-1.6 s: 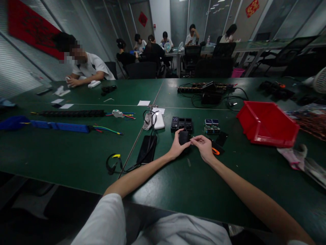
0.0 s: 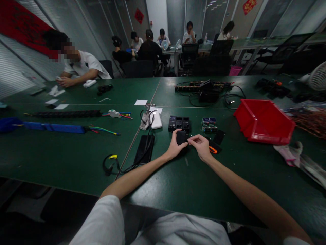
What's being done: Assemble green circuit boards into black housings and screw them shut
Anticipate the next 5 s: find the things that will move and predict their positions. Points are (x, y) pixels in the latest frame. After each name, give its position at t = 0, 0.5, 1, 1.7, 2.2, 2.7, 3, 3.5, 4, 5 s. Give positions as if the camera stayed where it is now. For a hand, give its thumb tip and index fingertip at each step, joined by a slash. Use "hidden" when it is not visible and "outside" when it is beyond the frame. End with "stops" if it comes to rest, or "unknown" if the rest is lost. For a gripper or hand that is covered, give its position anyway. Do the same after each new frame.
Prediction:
right hand: (189, 140)/(191, 140) (191, 139)/(193, 138) (191, 144)/(189, 143) (190, 139)/(188, 134) (190, 142)/(190, 135) (190, 142)/(191, 137) (190, 143)/(190, 136) (190, 142)/(192, 137) (192, 141)/(193, 135) (191, 142)/(193, 138)

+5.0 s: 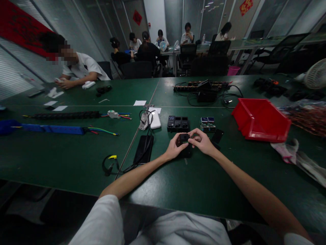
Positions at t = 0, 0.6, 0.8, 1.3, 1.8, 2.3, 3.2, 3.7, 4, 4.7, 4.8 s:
left hand: (189, 145)/(187, 135) (189, 145)/(188, 136) (188, 142)/(185, 133) (187, 142)/(184, 135) (184, 139)/(180, 134) (185, 140)/(180, 135) (187, 142)/(181, 132) (188, 142)/(182, 129) stops
right hand: (189, 141)/(191, 137) (194, 132)/(197, 130) (194, 132)/(194, 129) (193, 135)/(190, 129) (190, 144)/(189, 143) (190, 144)/(191, 144) (187, 139)/(187, 138) (187, 140)/(186, 139) (186, 140)/(186, 139) (187, 140)/(187, 141) (187, 140)/(188, 141)

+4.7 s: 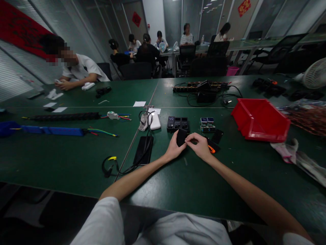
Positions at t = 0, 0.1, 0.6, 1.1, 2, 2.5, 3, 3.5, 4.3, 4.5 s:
orange and black screwdriver: (211, 148) (211, 148) (211, 148) (211, 148) (211, 148) (211, 148) (206, 145) (203, 143) (199, 143) (200, 143)
right hand: (187, 141)/(187, 142) (187, 141)/(187, 142) (187, 140)/(188, 141) (187, 141)/(187, 140) (188, 141)/(186, 142) (188, 141)/(187, 142) (199, 143)/(197, 141) (207, 148)/(209, 146) (204, 144)/(204, 142) (205, 144)/(205, 142)

